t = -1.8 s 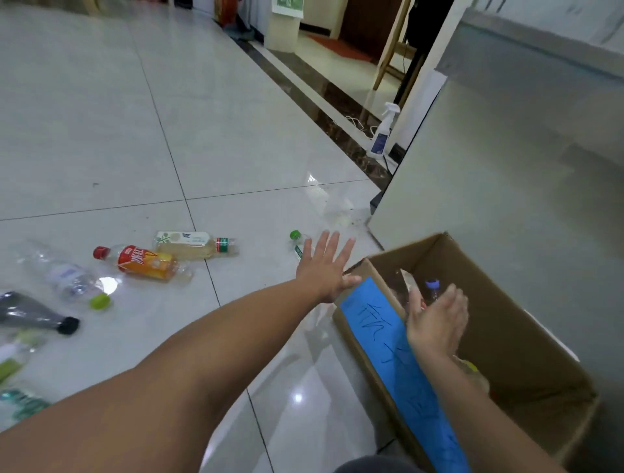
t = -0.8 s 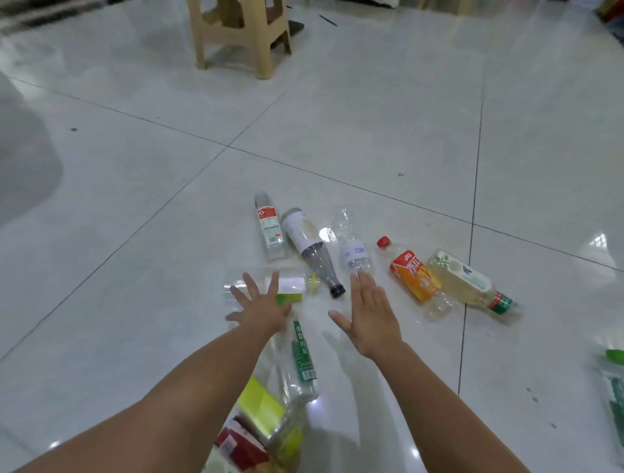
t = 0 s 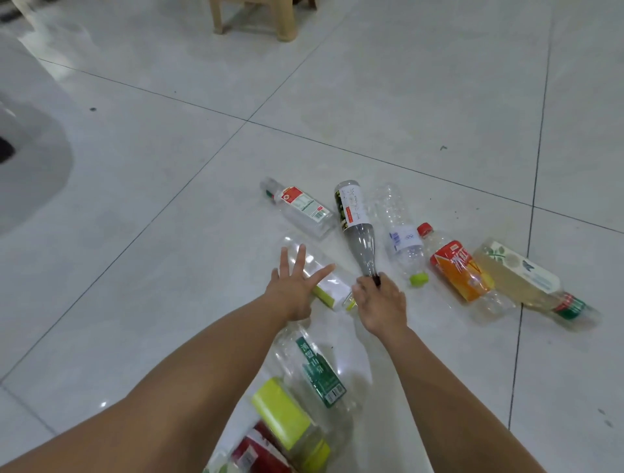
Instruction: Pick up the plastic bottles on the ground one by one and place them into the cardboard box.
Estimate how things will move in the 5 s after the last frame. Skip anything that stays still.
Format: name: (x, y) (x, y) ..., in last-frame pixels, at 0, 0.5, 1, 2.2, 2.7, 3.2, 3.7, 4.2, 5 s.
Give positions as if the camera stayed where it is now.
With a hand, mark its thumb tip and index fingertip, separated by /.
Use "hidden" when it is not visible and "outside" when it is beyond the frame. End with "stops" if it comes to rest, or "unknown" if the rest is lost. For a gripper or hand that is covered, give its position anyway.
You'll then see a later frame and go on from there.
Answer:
dark bottle with black cap: (357, 227) (380, 260) (413, 314) hidden hidden hidden hidden hidden hidden
clear bottle with white and lime label: (320, 277) (348, 298) (361, 301) hidden hidden hidden hidden hidden hidden
orange-label bottle with red cap: (463, 271) (463, 271) (463, 271) (463, 271) (463, 271) (463, 271) (463, 271) (458, 261) (488, 285)
yellowish tea bottle with white cap: (531, 283) (531, 283) (531, 283) (531, 283) (531, 283) (531, 283) (531, 283) (532, 280) (565, 298)
left hand: (299, 302)/(330, 260) (331, 305)/(356, 279) (391, 327)/(346, 330) unknown
right hand: (357, 285)/(358, 280) (387, 323)/(396, 344) (432, 371)/(445, 376) unknown

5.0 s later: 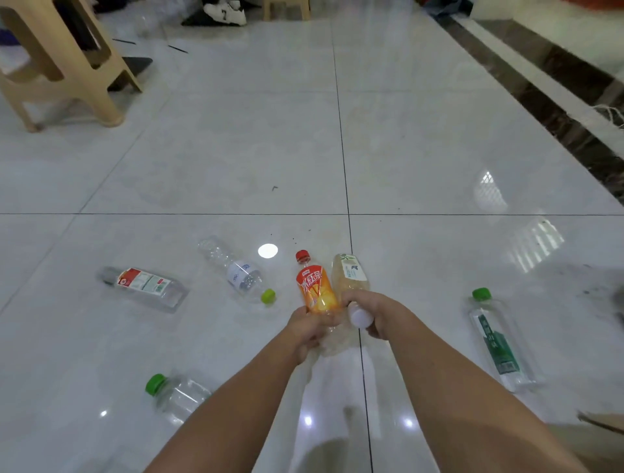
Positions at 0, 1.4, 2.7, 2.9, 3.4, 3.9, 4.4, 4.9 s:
orange-label bottle with red cap: (318, 293) outside outside hidden hidden hidden hidden hidden
yellowish tea bottle with white cap: (352, 285) outside hidden hidden hidden hidden hidden hidden
small water bottle with green cap and label: (497, 340) (497, 340) (494, 328) (445, 308) (320, 284) (312, 307) (342, 350) (377, 340)
clear bottle with lime cap and blue-white label: (239, 272) (239, 272) (239, 272) (239, 272) (217, 273) (256, 271) (314, 309) (350, 299)
left hand: (344, 322)/(332, 310) outside (369, 306)/(352, 274) (336, 302)/(316, 276) (267, 303)/(251, 285) (257, 324)/(258, 321) (291, 360)/(284, 352) (324, 348)/(341, 352)
right hand: (343, 311)/(348, 310) outside (501, 362)/(532, 344) (456, 341)/(475, 320) (335, 312)/(346, 282) (347, 314)/(333, 285) (320, 319)/(338, 343) (352, 331)/(360, 339)

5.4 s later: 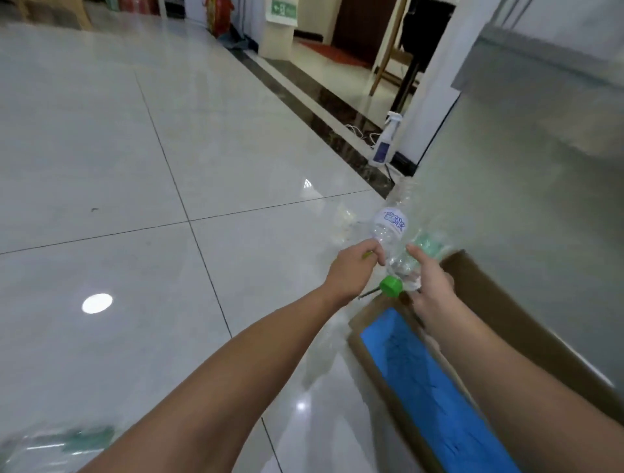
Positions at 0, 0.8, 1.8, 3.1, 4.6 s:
small water bottle with green cap and label: (413, 263) (435, 326) stops
clear bottle with lime cap and blue-white label: (393, 218) hidden hidden hidden (425, 288)
large water bottle with green cap and label: (54, 450) (54, 450) (37, 455) (188, 323) (504, 344)
bottle with yellow label and yellow cap: hidden hidden outside (165, 348) hidden
left hand: (371, 263)/(383, 268) (356, 288)/(378, 278) outside (187, 362)/(154, 353) (420, 298)/(416, 252)
right hand: (396, 241)/(409, 262) (399, 257)/(426, 268) outside/(55, 411) (178, 344)/(201, 343) (466, 272)/(502, 268)

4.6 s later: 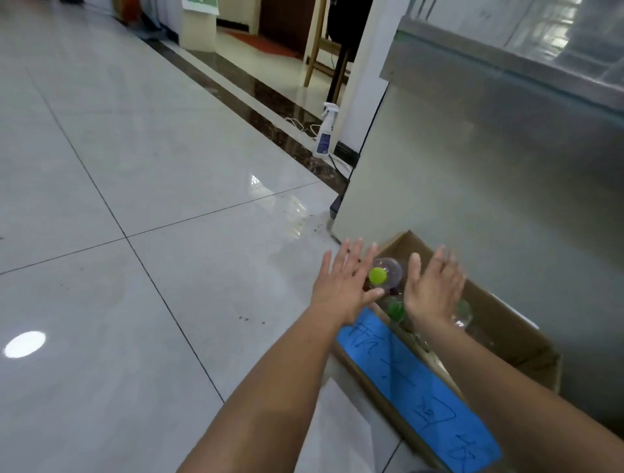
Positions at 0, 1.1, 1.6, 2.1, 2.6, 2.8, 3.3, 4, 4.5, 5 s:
iced tea bottle with red and gold label: outside outside outside outside outside outside outside outside (106, 362) (333, 227)
clear bottle with pale pink and yellow label: hidden hidden hidden outside outside hidden outside outside (44, 392) (296, 232)
right hand: (418, 254)/(447, 245) outside outside outside outside outside outside outside (93, 351)/(91, 371) (326, 214)/(318, 233)

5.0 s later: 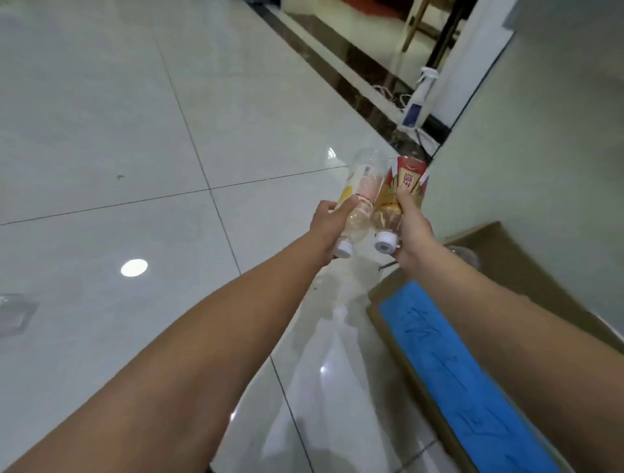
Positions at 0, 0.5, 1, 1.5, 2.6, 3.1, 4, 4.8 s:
iced tea bottle with red and gold label: (400, 200) (591, 305) (586, 312) stops
clear bottle with pale pink and yellow label: (359, 200) (525, 276) (501, 287) stops
clear tea bottle with red and white label: (14, 314) (14, 314) (14, 314) (14, 314) (14, 314) outside (123, 331) (171, 333)
left hand: (355, 199)/(344, 211) (528, 288)/(486, 255) (478, 260)/(467, 237) (153, 221)/(139, 194) outside outside (51, 422)/(16, 373) outside/(134, 443)
right hand: (394, 184)/(383, 205) (562, 278)/(561, 309) (547, 289)/(613, 314) (212, 270)/(244, 237) outside outside (146, 379)/(140, 336) (180, 362)/(190, 338)

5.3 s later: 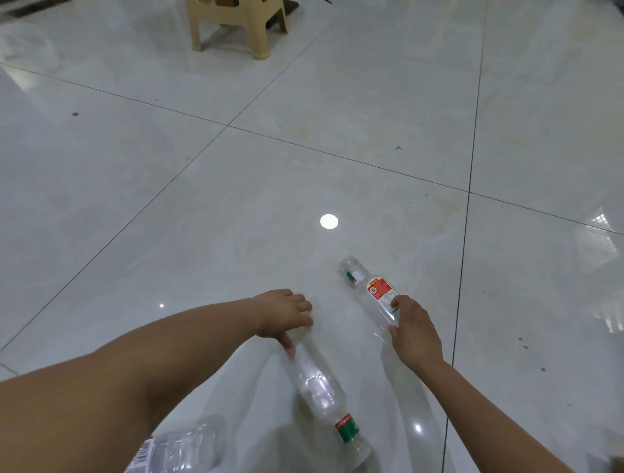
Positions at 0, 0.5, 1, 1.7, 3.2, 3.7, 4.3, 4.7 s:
clear tea bottle with red and white label: (375, 295) (380, 302) (481, 348) hidden hidden hidden hidden hidden
clear tea bottle with green neck band: (322, 392) (327, 396) (380, 317) outside outside hidden hidden hidden
left hand: (300, 351)/(313, 318) (313, 335)/(352, 335) (370, 321)/(357, 297) outside outside (559, 230)/(561, 181) (131, 294)/(104, 264) (48, 409)/(34, 381)
right hand: (390, 326)/(393, 304) (394, 333)/(412, 295) (457, 359)/(481, 377) unknown

